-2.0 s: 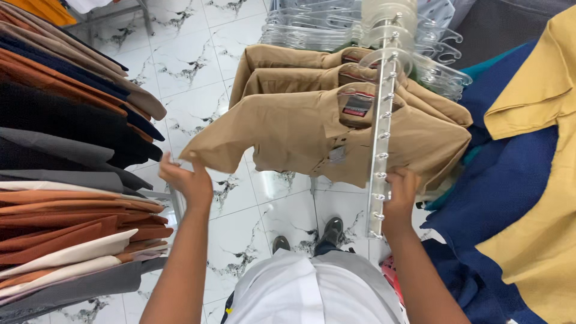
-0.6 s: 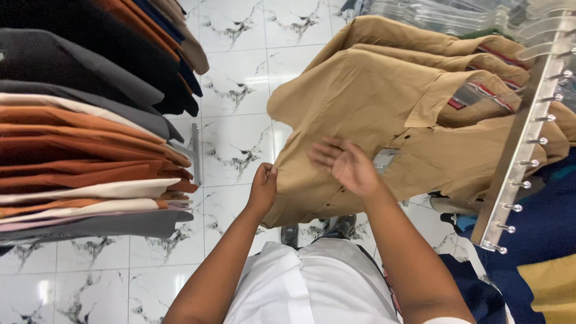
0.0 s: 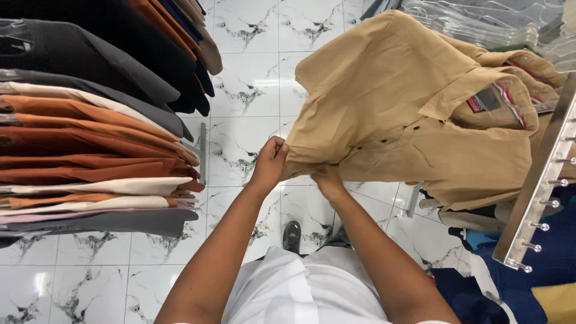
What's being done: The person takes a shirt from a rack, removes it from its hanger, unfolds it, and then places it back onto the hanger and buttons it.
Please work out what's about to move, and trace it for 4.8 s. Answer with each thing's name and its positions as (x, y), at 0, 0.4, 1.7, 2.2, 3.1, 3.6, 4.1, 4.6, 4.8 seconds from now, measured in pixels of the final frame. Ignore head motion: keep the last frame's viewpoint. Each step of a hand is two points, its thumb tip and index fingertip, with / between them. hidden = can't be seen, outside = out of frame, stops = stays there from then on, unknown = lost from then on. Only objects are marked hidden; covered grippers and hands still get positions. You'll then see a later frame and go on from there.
tan button-up shirt: (405, 126) (406, 128) (399, 138) (409, 150) (403, 152) (416, 154) (422, 179) (406, 188) (411, 202)
left hand: (285, 144)/(287, 147) (294, 163)/(296, 166) (243, 191)/(253, 187) (243, 189)/(249, 183) (246, 179)/(259, 183) (323, 226)/(329, 239) (310, 258)/(327, 257) (320, 297)/(314, 287) (316, 298)/(313, 294)
right hand: (309, 167)/(311, 160) (319, 152)/(307, 139) (341, 130)/(344, 121) (386, 142)/(385, 135) (344, 223)/(341, 210) (372, 253)/(371, 239) (398, 280)/(394, 276) (411, 311)/(396, 296) (410, 278)/(371, 271)

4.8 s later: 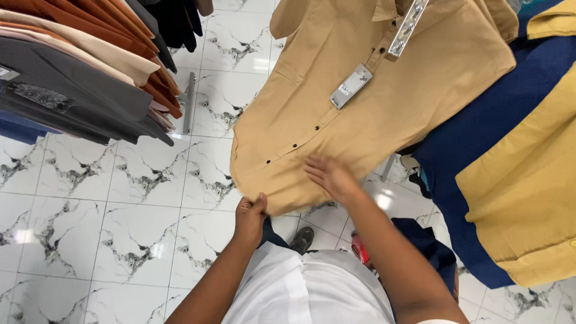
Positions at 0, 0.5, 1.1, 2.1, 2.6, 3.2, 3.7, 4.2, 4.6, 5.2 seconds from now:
tan button-up shirt: (356, 95) (367, 99) (346, 74) (394, 84) (390, 98) (392, 92) (407, 50) (382, 47) (357, 56) (370, 61)
left hand: (266, 193)/(265, 192) (259, 201)/(264, 197) (266, 202)/(269, 202) (346, 170)/(337, 183) (363, 188)/(365, 165) (351, 153)/(344, 142) outside outside outside outside
right hand: (345, 158)/(313, 155) (429, 123)/(452, 93) (355, 173)/(362, 172) (441, 107)/(436, 109) (440, 120)/(441, 121) (456, 126)/(454, 126) (506, 61)/(535, 33) (472, 75)/(482, 58) (458, 117)/(457, 127) (445, 153)/(439, 168)

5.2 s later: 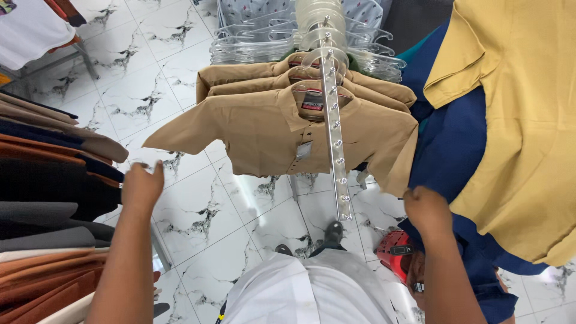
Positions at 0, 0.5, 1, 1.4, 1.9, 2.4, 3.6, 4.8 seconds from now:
left hand: (157, 158)/(146, 162) (226, 131)/(228, 128) (256, 140)/(266, 140) (275, 167)/(278, 179) (245, 192)/(242, 198) (273, 123)/(278, 123) (342, 69)/(311, 14) (324, 77)/(296, 22)
right hand: (417, 186)/(420, 199) (385, 136)/(376, 138) (344, 147)/(336, 151) (324, 160)/(318, 165) (330, 184)/(328, 189) (386, 144)/(375, 136) (369, 79)/(372, 66) (366, 96)/(372, 82)

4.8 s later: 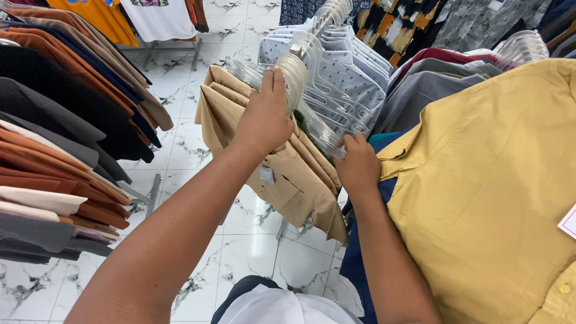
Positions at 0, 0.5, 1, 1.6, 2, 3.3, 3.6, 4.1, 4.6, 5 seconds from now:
left hand: (284, 119)/(275, 71) (279, 117)/(278, 68) (278, 114)/(274, 65) (281, 113)/(277, 64) (279, 114)/(282, 66) (282, 113)/(290, 72) (283, 111)/(291, 70) (283, 110)/(288, 67) (282, 109)/(279, 62) (281, 109)/(275, 60)
right hand: (334, 157)/(341, 148) (342, 151)/(342, 147) (340, 142)/(340, 136) (346, 142)/(345, 134) (333, 150)/(338, 142) (345, 138)/(347, 138) (327, 138)/(336, 126) (335, 124)/(334, 124) stops

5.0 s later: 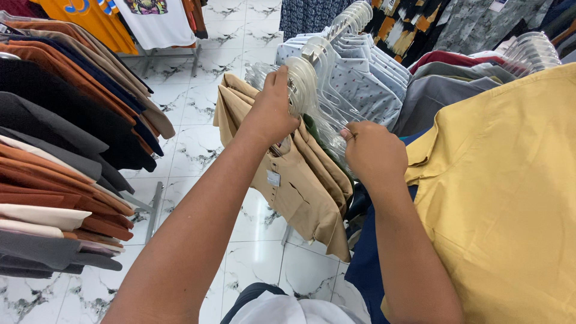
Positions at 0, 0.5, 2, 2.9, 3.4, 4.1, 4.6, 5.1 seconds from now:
clear plastic hanger: hidden (334, 118) (347, 145) (339, 241) (237, 296) (226, 250) (237, 224) (264, 220)
left hand: (291, 119)/(284, 69) (290, 118)/(285, 67) (295, 121)/(285, 64) (297, 89)/(282, 70) (194, 224)/(212, 214) (173, 219)/(173, 226) (187, 189)/(185, 194) unknown
right hand: (347, 132)/(346, 130) (332, 146)/(330, 142) (378, 184)/(372, 176) (327, 317)/(333, 303) outside (276, 292)/(280, 279) outside outside

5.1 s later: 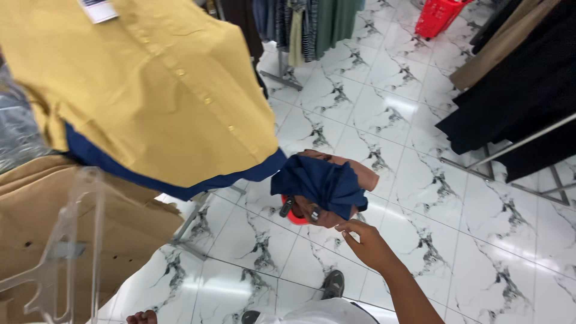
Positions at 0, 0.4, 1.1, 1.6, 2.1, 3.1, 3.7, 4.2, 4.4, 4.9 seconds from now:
navy blue shirt: (322, 183) (322, 183) (343, 160) (344, 161) (364, 142) outside outside outside outside outside
right hand: (346, 230)/(337, 225) (395, 203)/(387, 203) (374, 204)/(368, 200) (363, 196)/(377, 194) (374, 164)/(368, 158) outside outside outside outside outside

